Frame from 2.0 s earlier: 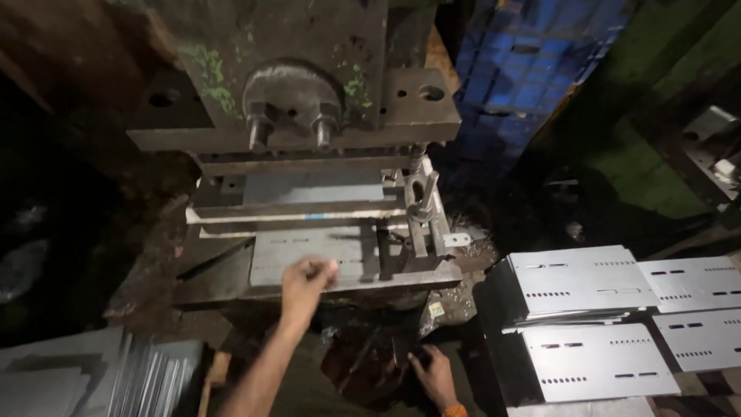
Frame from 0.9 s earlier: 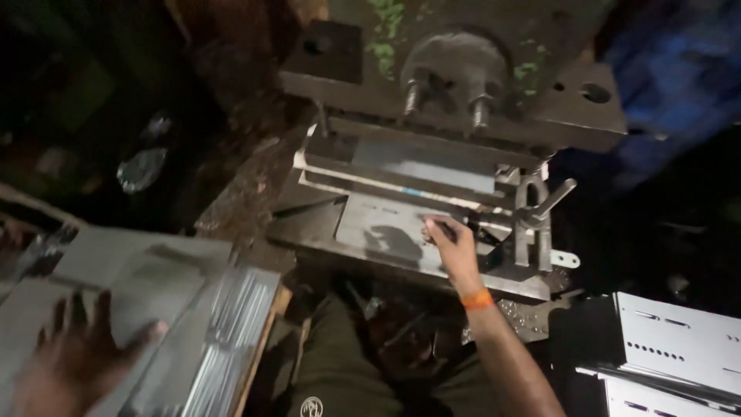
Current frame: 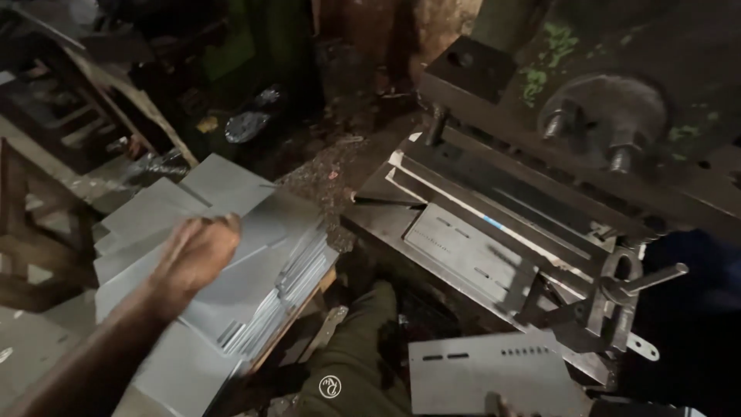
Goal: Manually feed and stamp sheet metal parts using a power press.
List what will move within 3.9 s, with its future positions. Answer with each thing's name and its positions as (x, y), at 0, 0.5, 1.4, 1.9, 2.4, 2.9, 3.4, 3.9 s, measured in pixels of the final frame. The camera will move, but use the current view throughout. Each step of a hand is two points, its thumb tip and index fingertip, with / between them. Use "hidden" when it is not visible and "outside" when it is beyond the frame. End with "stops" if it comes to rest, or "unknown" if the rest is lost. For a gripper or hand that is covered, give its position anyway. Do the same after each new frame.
grey sheet metal plate: (494, 327) (479, 402) (470, 406) (466, 410) (404, 315) (441, 235) (505, 218) (507, 222)
grey sheet metal plate: (191, 255) (175, 138) (509, 211) (508, 212) (508, 212) (489, 335) outside (480, 412)
left hand: (219, 234)/(219, 224) (147, 176)/(149, 192) (478, 216)/(474, 224) (444, 376)/(447, 367) (370, 318)/(374, 311) (404, 245)/(401, 234) (490, 223)/(487, 236) (422, 388)/(420, 376)

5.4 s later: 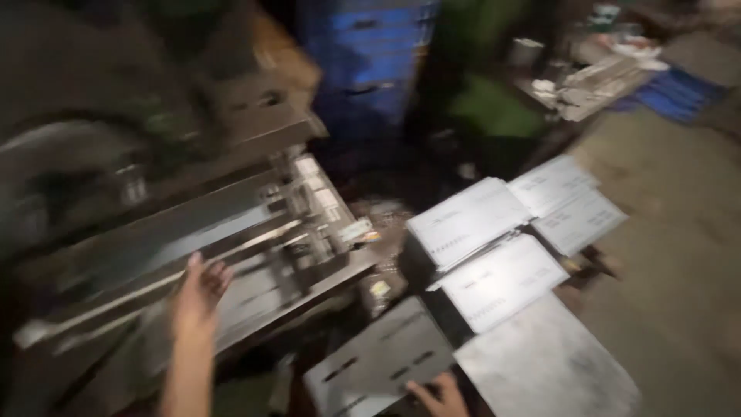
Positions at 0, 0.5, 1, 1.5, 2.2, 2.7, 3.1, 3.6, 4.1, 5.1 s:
grey sheet metal plate: (380, 361) (321, 370) (235, 382) (179, 335) hidden hidden hidden hidden hidden hidden
grey sheet metal plate: (185, 243) (169, 249) (152, 255) (152, 255) (183, 326) (193, 324) (195, 320) (195, 323) (185, 313) (185, 313)
grey sheet metal plate: outside outside outside outside outside hidden hidden hidden outside (91, 365)
stack of punched metal plates: (232, 303) (232, 303) (232, 303) (232, 303) (232, 303) (208, 322) (205, 322) (201, 324) (185, 319) (185, 319)

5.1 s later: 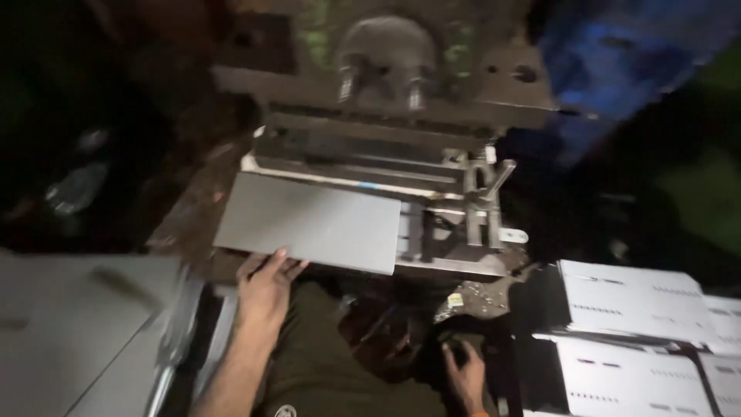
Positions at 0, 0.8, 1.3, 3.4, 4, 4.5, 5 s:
grey sheet metal plate: (310, 222) (373, 159) (373, 159) (497, 382) (410, 373) (291, 265) (356, 175)
grey sheet metal plate: hidden (97, 312) (33, 375) (372, 168) (382, 179) (372, 166) (443, 353)
left hand: (281, 253)/(277, 247) (367, 283)/(361, 263) (118, 355)/(40, 331) (350, 181)/(348, 187) (368, 377)/(366, 369) (268, 304)/(269, 295) (347, 188)/(340, 191)
right hand: (446, 344)/(454, 340) (443, 350)/(452, 345) (445, 319)/(452, 314) outside (443, 381)/(449, 381) (390, 176)/(382, 182) (465, 386)/(467, 383)

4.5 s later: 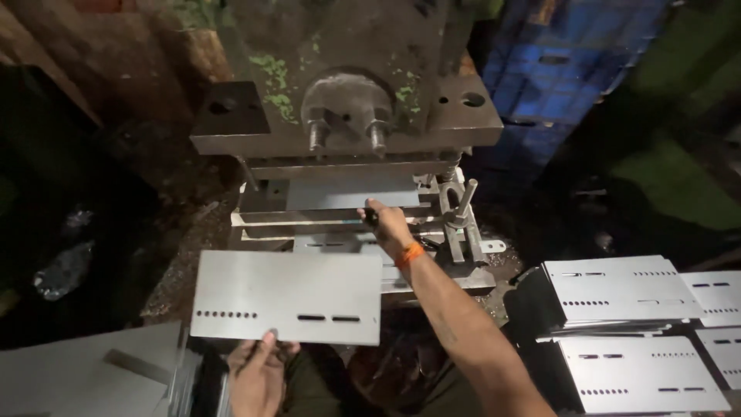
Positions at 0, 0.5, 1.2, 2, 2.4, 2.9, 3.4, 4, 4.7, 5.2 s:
grey sheet metal plate: (287, 297) (340, 203) (343, 209) (356, 202) (351, 262) (351, 262) (351, 262) (351, 262) (351, 262) hidden
grey sheet metal plate: (353, 193) (447, 364) (446, 407) (267, 350) (247, 353) (342, 211) (356, 199) (356, 199) (341, 196) (328, 262)
left hand: (270, 338)/(269, 329) (333, 216)/(327, 220) (407, 399)/(412, 388) (257, 383)/(260, 373) (245, 406)/(254, 384) (326, 232)/(318, 231) (368, 259)/(368, 269) (327, 350)/(335, 347) (325, 354)/(323, 347) (333, 350)/(334, 347)
right hand: (372, 200)/(365, 207) (473, 394)/(476, 391) (469, 415)/outside (375, 210)/(371, 213) (373, 281)/(367, 286) (460, 367)/(457, 381) (458, 375)/(459, 379) (438, 339)/(438, 342) (362, 202)/(358, 204) (367, 285)/(374, 299)

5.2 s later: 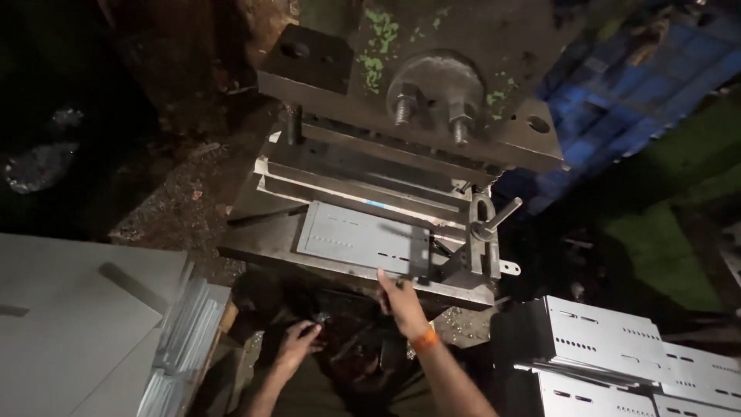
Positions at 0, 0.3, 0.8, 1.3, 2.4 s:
grey sheet metal plate: (364, 240) (364, 240) (355, 226) (349, 258) (374, 223)
stack of punched metal plates: (362, 243) (362, 243) (357, 227) (353, 259) (378, 224)
left hand: (317, 326)/(316, 324) (315, 289)/(303, 278) (331, 234)/(302, 220) (319, 274)/(292, 267) (333, 233)/(314, 207)
right hand: (380, 273)/(382, 288) (408, 267)/(416, 258) (392, 235)/(409, 223) (392, 251)/(403, 224) (423, 228)/(433, 215)

